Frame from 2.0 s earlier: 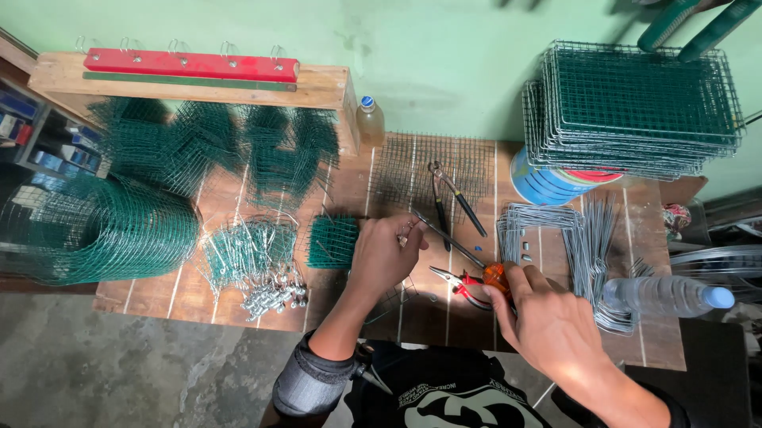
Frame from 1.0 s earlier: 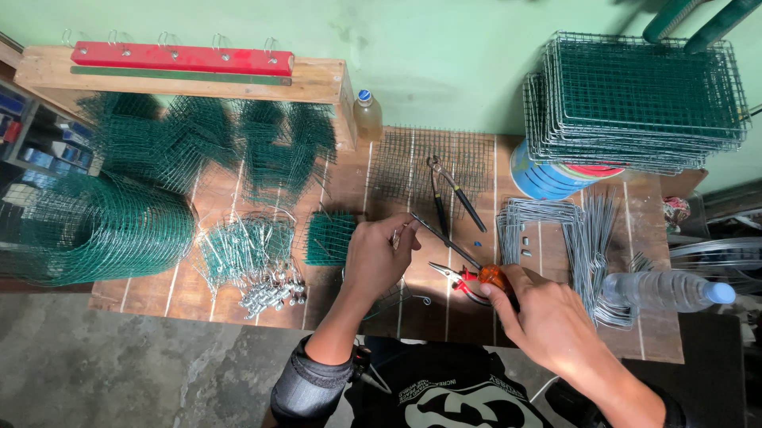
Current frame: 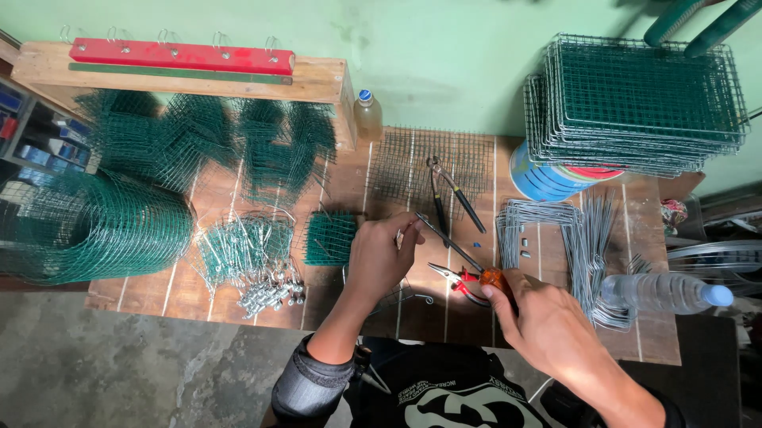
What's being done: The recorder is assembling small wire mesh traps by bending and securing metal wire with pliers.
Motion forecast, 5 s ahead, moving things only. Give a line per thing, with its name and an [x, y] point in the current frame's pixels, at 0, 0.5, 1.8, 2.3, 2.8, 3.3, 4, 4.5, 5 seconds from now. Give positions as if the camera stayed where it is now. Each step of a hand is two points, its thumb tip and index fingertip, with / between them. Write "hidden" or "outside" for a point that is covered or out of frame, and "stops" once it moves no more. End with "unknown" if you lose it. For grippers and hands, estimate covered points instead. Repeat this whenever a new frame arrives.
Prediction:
orange-handled screwdriver tool: [488, 275] [489, 283] [484, 291] [475, 289] [473, 286] [486, 286] [479, 288] stops
small wire-framed mesh trap door: [383, 292] [382, 288] [393, 267] [399, 264] [398, 266] [401, 256] stops
left hand: [419, 223]/[422, 226] [414, 224]/[421, 223] [409, 216]/[415, 204] [420, 212]/[417, 202] [418, 217]/[410, 189] [411, 211]/[409, 191] [411, 217]/[410, 196] stops
right hand: [491, 289]/[506, 284] [492, 291]/[499, 288] [506, 287]/[487, 321] [496, 283]/[476, 324] [493, 290]/[470, 315] [509, 290]/[479, 312] [500, 291]/[470, 316] [499, 290]/[473, 315] [495, 293]/[481, 318]

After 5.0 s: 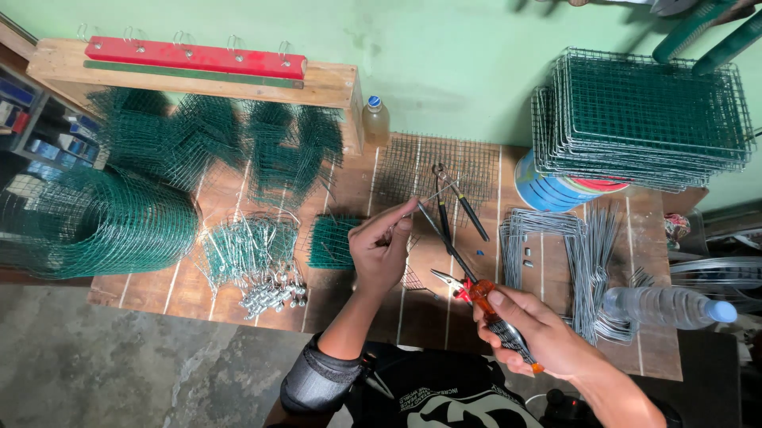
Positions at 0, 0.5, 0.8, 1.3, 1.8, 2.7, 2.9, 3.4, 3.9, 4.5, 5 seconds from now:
orange-handled screwdriver tool: [480, 290] [482, 282] [483, 283] [490, 277] [487, 276] [477, 280] [479, 278] [486, 277] [498, 282] [492, 286] [502, 284]
small wire-framed mesh trap door: [402, 256] [390, 284] [389, 286] [387, 295] [383, 297] [377, 303] [376, 298] [382, 291] [375, 268] [382, 271] [394, 291]
left hand: [409, 217]/[410, 199] [413, 219]/[416, 205] [415, 221]/[418, 210] [422, 230]/[426, 197] [410, 226]/[424, 207] [404, 235]/[417, 217] [405, 232]/[421, 212] [417, 234]/[426, 201] [393, 218]/[400, 212] [392, 231]/[399, 217] [411, 256]/[416, 238]
right hand: [495, 296]/[481, 320] [480, 295]/[496, 296] [486, 309]/[512, 301] [493, 298]/[519, 281] [488, 297]/[511, 286] [479, 296]/[498, 280] [482, 292]/[496, 277] [488, 287]/[490, 282] [501, 301]/[514, 281] [495, 297]/[502, 277] [458, 271]/[462, 252]

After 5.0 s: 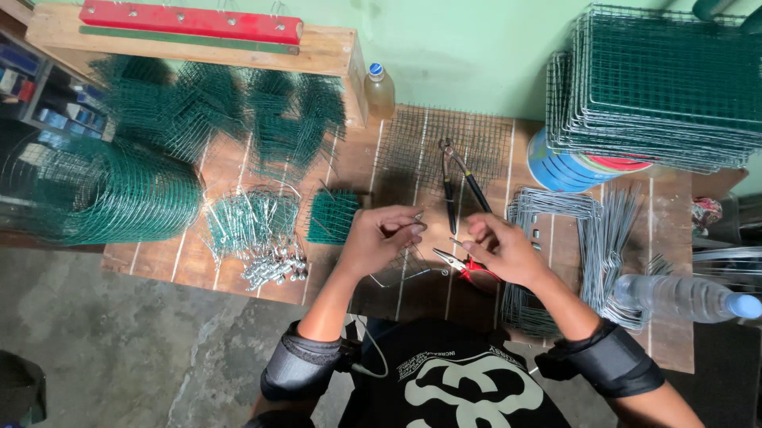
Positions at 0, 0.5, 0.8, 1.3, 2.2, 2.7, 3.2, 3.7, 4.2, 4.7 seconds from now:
small wire-framed mesh trap door: [396, 264] [378, 284] [384, 295] [459, 294] [461, 263] [480, 265] [453, 258] [434, 272] [424, 271] [446, 268]
small metal cylinder sleeve: [536, 234] [536, 234] [536, 234] [536, 234] [584, 228] [604, 191] [606, 161] [487, 186] [501, 194] [505, 201]
left hand: [415, 229]/[421, 211] [401, 253]/[410, 245] [409, 270]/[416, 264] [485, 267]/[499, 252] [461, 226]/[471, 176] [473, 194]/[482, 180] [467, 194]/[473, 195] [446, 189]/[457, 193] [465, 202]/[472, 199] [436, 174]/[467, 156]
right hand: [466, 247]/[472, 227] [425, 249]/[425, 243] [438, 264]/[434, 262] [506, 264]/[507, 255] [545, 239]/[552, 231] [578, 200]/[570, 192] [561, 190]/[545, 183] [486, 215]/[490, 196] [494, 216]/[500, 196] [489, 207]/[483, 183]

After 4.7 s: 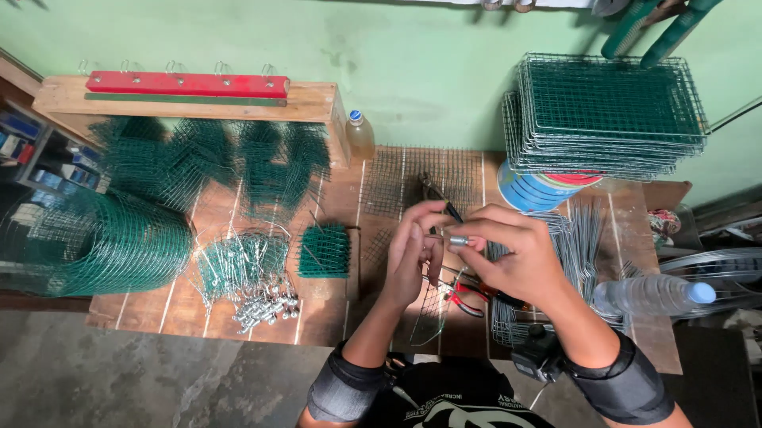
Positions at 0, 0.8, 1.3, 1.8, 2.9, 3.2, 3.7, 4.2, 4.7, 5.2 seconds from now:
orange-handled screwdriver tool: [486, 289] [486, 289] [486, 289] [486, 289] [486, 289] [486, 289] [480, 297] [516, 245] [528, 242] [539, 240]
small wire-framed mesh trap door: [431, 309] [451, 273] [452, 226] [434, 192] [419, 178] [391, 195] [360, 187] [369, 190] [357, 181] [360, 180]
small metal cylinder sleeve: [458, 240] [419, 215] [431, 245] [461, 251] [460, 234] [450, 232] [435, 230] [420, 228] [404, 234] [405, 235]
left hand: [413, 223]/[439, 205] [417, 211]/[433, 212] [433, 231]/[449, 232] [445, 214]/[466, 206] [463, 228]/[472, 216] [438, 225]/[445, 220] [426, 217]/[431, 213] [406, 206]/[417, 227] [426, 226]/[434, 223] [431, 230]/[435, 225]
right hand: [463, 248]/[454, 227] [430, 208]/[433, 199] [457, 210]/[456, 193] [478, 233]/[472, 229] [474, 234]/[473, 214] [481, 260]/[478, 252] [488, 309]/[484, 287] [523, 266]/[524, 242] [528, 261]/[520, 227] [534, 263]/[533, 218]

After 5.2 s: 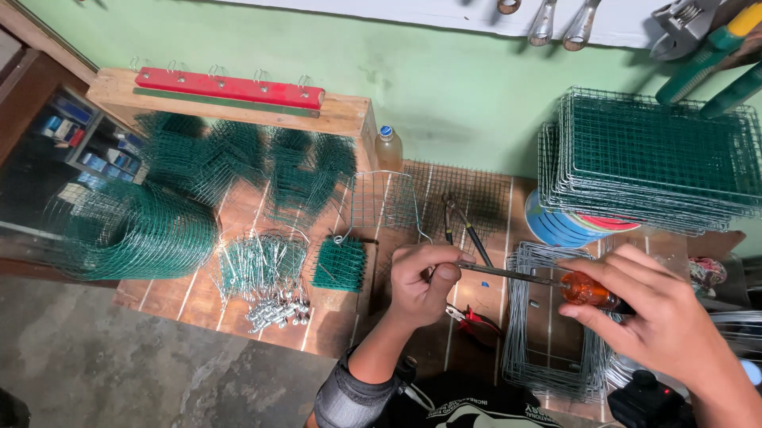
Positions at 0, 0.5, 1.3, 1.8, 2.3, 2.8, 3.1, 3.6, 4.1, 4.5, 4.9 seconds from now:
orange-handled screwdriver tool: [574, 287] [573, 285] [583, 296] [593, 327] [592, 331] [589, 335] [589, 329] [572, 319] [571, 321] [563, 308] [563, 301]
small wire-framed mesh trap door: [383, 203] [386, 203] [394, 206] [403, 210] [403, 219] [402, 223] [393, 229] [387, 237] [396, 234] [396, 244] [386, 248]
small metal cylinder sleeve: [425, 275] [424, 275] [433, 287] [443, 306] [442, 309] [441, 311] [438, 310] [439, 306] [439, 302] [436, 296] [444, 296]
left hand: [455, 265]/[459, 258] [447, 269]/[459, 263] [464, 284]/[469, 274] [478, 304]/[485, 295] [478, 305]/[483, 299] [479, 308]/[484, 300] [473, 303]/[478, 299] [470, 291]/[480, 296] [469, 294]/[474, 310] [464, 282]/[473, 296] [476, 280]/[481, 283]
right hand: [566, 312]/[569, 262] [562, 312]/[567, 265] [578, 322]/[578, 274] [588, 354]/[580, 297] [595, 360]/[583, 305] [594, 354]/[602, 349] [596, 346]/[591, 342] [576, 339]/[567, 303] [573, 342]/[572, 321] [556, 326]/[577, 307] [562, 316]/[584, 302]

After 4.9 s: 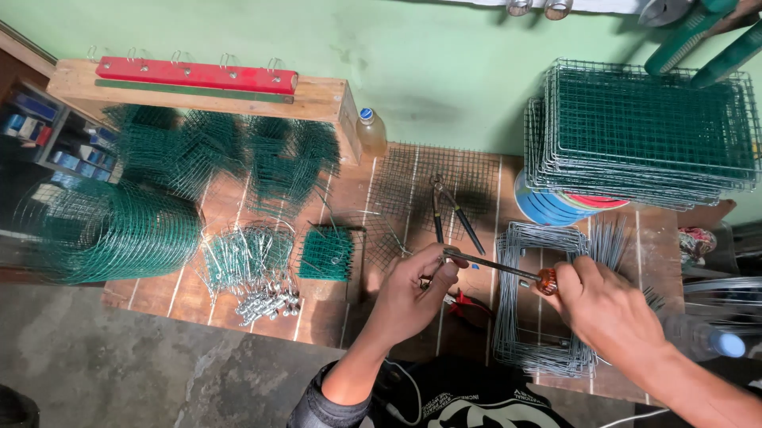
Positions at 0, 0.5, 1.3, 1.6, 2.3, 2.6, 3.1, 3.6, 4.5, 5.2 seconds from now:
orange-handled screwdriver tool: [545, 281] [538, 296] [552, 306] [547, 301] [547, 309] [545, 295] [541, 293] [548, 312] [551, 288] [554, 311]
small wire-framed mesh trap door: [363, 235] [363, 223] [352, 215] [357, 220] [363, 212] [357, 222] [344, 213] [344, 197] [336, 227] [352, 212]
left hand: [455, 265]/[461, 267] [444, 256]/[451, 271] [450, 273]/[458, 279] [450, 267]/[458, 282] [446, 268]/[457, 281] [448, 261]/[458, 279] [451, 271]/[456, 276] [441, 285]/[458, 283] [450, 273]/[456, 274] [451, 273]/[458, 277]
right hand: [546, 295]/[568, 280] [545, 314]/[562, 294] [546, 327]/[562, 299] [553, 316]/[567, 289] [548, 334]/[554, 301] [554, 310]/[562, 285] [547, 312]/[556, 274] [549, 332]/[554, 301] [568, 285]/[572, 266] [561, 337]/[551, 304]

